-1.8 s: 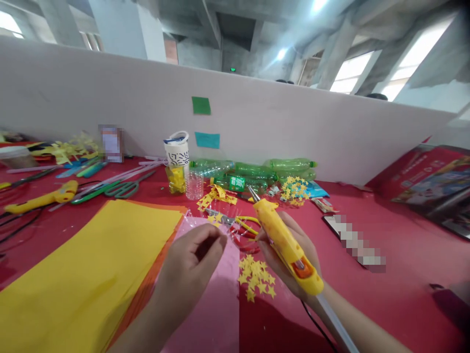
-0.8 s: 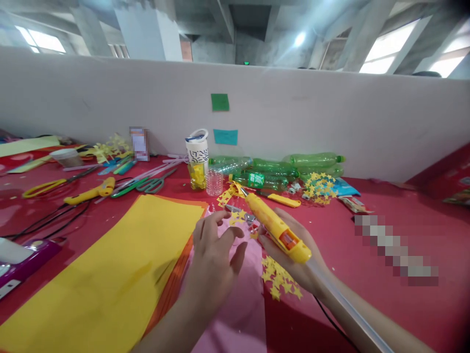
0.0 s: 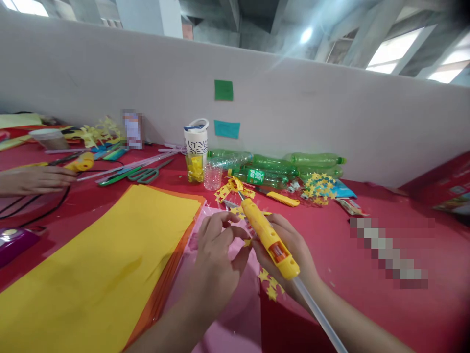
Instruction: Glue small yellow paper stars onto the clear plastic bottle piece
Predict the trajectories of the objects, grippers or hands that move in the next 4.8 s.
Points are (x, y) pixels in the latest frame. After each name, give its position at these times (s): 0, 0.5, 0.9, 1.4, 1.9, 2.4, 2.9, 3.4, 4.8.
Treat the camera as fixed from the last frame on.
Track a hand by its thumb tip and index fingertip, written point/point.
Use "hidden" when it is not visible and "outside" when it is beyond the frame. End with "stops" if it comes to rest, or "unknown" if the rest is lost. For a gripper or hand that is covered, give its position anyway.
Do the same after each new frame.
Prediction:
yellow hot glue gun: (267, 236) (265, 237) (269, 235) (280, 228) (287, 216) (291, 219) (322, 222) (327, 234) hidden
fringed clear plastic bottle piece: (235, 226) (234, 226) (235, 226) (235, 227) (230, 228) (231, 226) (225, 225) (232, 219) (232, 219)
small yellow paper star: (248, 242) (247, 245) (246, 243) (243, 239) (240, 234) hidden hidden hidden hidden
left hand: (241, 242)/(249, 239) (240, 243)/(250, 242) (238, 251)/(248, 242) (238, 237)/(240, 246) (227, 228)/(233, 224) (231, 236)/(231, 206) (230, 234)/(231, 211) (271, 305)/(275, 310) (275, 248)/(275, 251)
right hand: (255, 245)/(257, 247) (251, 245)/(260, 249) (252, 242)/(260, 247) (262, 233)/(267, 238) (268, 225)/(270, 226) (275, 225)/(271, 227) (302, 229)/(295, 227) (311, 238)/(309, 238) unknown

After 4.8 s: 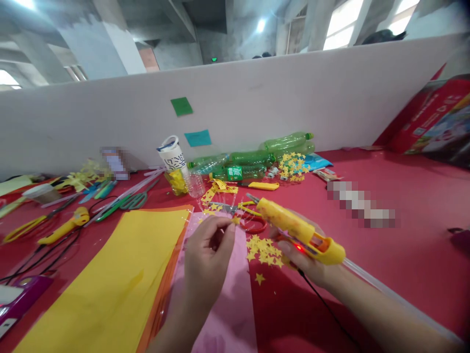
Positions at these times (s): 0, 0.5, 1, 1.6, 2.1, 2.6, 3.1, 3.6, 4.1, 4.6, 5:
yellow hot glue gun: hidden (279, 243) (278, 242) (277, 243) (278, 243) (286, 222) (266, 246) (272, 211) (251, 221) (237, 227) (237, 227)
small yellow paper star: (236, 221) (229, 218) (227, 219) (228, 219) (228, 218) (232, 223) (242, 246) (235, 241) (229, 237) (225, 233) (226, 233)
left hand: (235, 228)/(237, 230) (225, 226)/(229, 225) (225, 226)/(229, 227) (226, 226)/(229, 227) (225, 226)/(229, 225) (229, 227)/(230, 233) (237, 248)/(231, 263) (201, 222)/(203, 223) (215, 235)/(215, 230) (221, 235)/(226, 234) (220, 238)/(227, 239)

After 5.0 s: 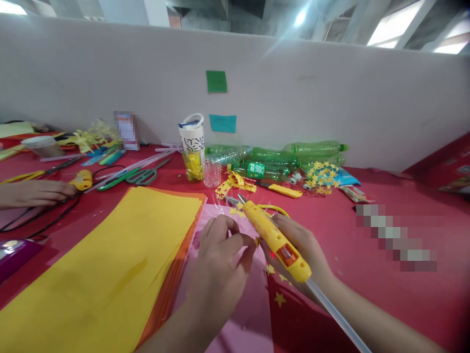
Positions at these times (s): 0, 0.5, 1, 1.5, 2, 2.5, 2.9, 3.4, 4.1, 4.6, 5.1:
yellow hot glue gun: (275, 239) (306, 256) (292, 258) (289, 255) (281, 237) (285, 238) (287, 237) (314, 237) (327, 226) (325, 207) (337, 213)
fringed clear plastic bottle piece: (235, 225) (238, 224) (237, 222) (236, 221) (240, 223) (240, 222) (240, 223) (238, 223) (231, 228) (228, 229) (240, 233)
small yellow paper star: (257, 241) (256, 240) (254, 243) (254, 238) (260, 244) (259, 245) (260, 240) (250, 233) (239, 236) (238, 233) hidden
left hand: (246, 244)/(255, 248) (248, 244)/(255, 248) (247, 242)/(254, 247) (244, 242)/(253, 244) (250, 243)/(261, 244) (251, 245)/(259, 243) (251, 243)/(258, 244) (243, 238)/(247, 239) (226, 230)/(218, 247) (217, 218)/(212, 227) (276, 265)/(268, 293)
right hand: (263, 244)/(271, 250) (277, 245)/(269, 240) (273, 250)/(262, 238) (270, 249)/(263, 232) (265, 246)/(266, 244) (264, 244)/(268, 246) (266, 242)/(267, 236) (282, 235)/(275, 228) (292, 227)/(291, 228) (299, 214)/(295, 216) (317, 217)/(311, 221)

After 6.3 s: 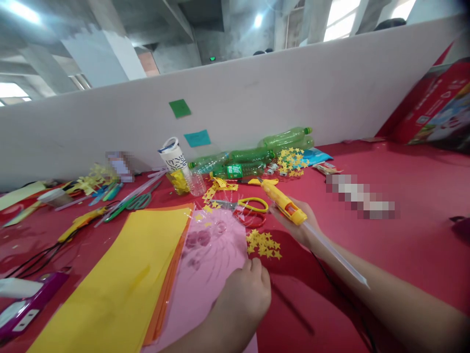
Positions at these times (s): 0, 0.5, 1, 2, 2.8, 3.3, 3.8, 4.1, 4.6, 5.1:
yellow hot glue gun: (283, 202) (276, 220) (276, 226) (275, 240) (265, 245) (265, 245) (265, 245) (272, 226) (251, 246) (253, 204)
small yellow paper star: hidden hidden hidden (220, 230) (216, 225) (216, 225) (219, 229) (221, 231) (222, 245) hidden
left hand: (254, 279)/(260, 283) (242, 283)/(258, 261) (237, 261)/(249, 249) (218, 236)/(222, 247) (213, 229)/(219, 238) (213, 229)/(219, 237) (214, 237)/(220, 232) (217, 235)/(219, 248) (217, 246)/(216, 258) (213, 227)/(211, 219)
right hand: (272, 212)/(273, 211) (258, 240)/(266, 248) unknown

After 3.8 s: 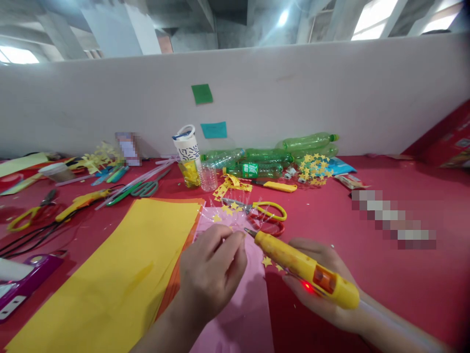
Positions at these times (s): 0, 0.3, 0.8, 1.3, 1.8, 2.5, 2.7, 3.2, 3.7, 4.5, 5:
yellow hot glue gun: (303, 267) (318, 247) (293, 269) (297, 216) (280, 222) (267, 218) (266, 218) (266, 219) (265, 219) (277, 241) (277, 240)
small yellow paper star: (247, 238) (251, 242) (253, 260) hidden hidden (251, 228) (250, 229) (250, 231) (249, 230) (245, 227) (243, 228)
left hand: (238, 246)/(249, 242) (245, 246)/(248, 262) (245, 259)/(244, 274) (236, 233)/(234, 223) (241, 230)/(246, 227) (243, 231)/(250, 229) (243, 233)/(249, 231) (244, 232)/(249, 232) (244, 232)/(249, 232) (243, 231)/(244, 230) (239, 228)/(244, 229)
right hand: (287, 269)/(296, 281) (285, 246)/(285, 244) (262, 259)/(261, 258) (271, 220)/(269, 220) (265, 229)/(261, 227) (260, 229)/(259, 224) (259, 229)/(261, 228) (256, 228)/(256, 224) (254, 229)/(262, 231) (257, 237)/(252, 235) (258, 237)/(246, 229)

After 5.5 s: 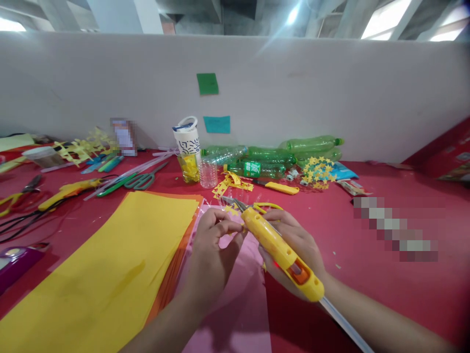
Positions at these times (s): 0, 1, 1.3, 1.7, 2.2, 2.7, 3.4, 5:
yellow hot glue gun: (281, 252) (269, 234) (273, 238) (284, 238) (309, 197) (311, 201) (301, 213) (320, 213)
fringed clear plastic bottle piece: (231, 221) (232, 222) (228, 223) (224, 225) (218, 225) (221, 228) (221, 233) hidden
left hand: (242, 231)/(244, 231) (239, 232)/(241, 236) (232, 234)/(235, 230) (216, 226)/(220, 223) (198, 200)/(198, 203) (204, 212)/(200, 209) (220, 260)/(217, 239) unknown
right hand: (261, 242)/(259, 245) (257, 242)/(254, 238) (257, 241)/(255, 241) (266, 236)/(260, 229) (287, 206)/(288, 209) (311, 218)/(308, 212) (308, 218)/(298, 207) (274, 228)/(265, 236)

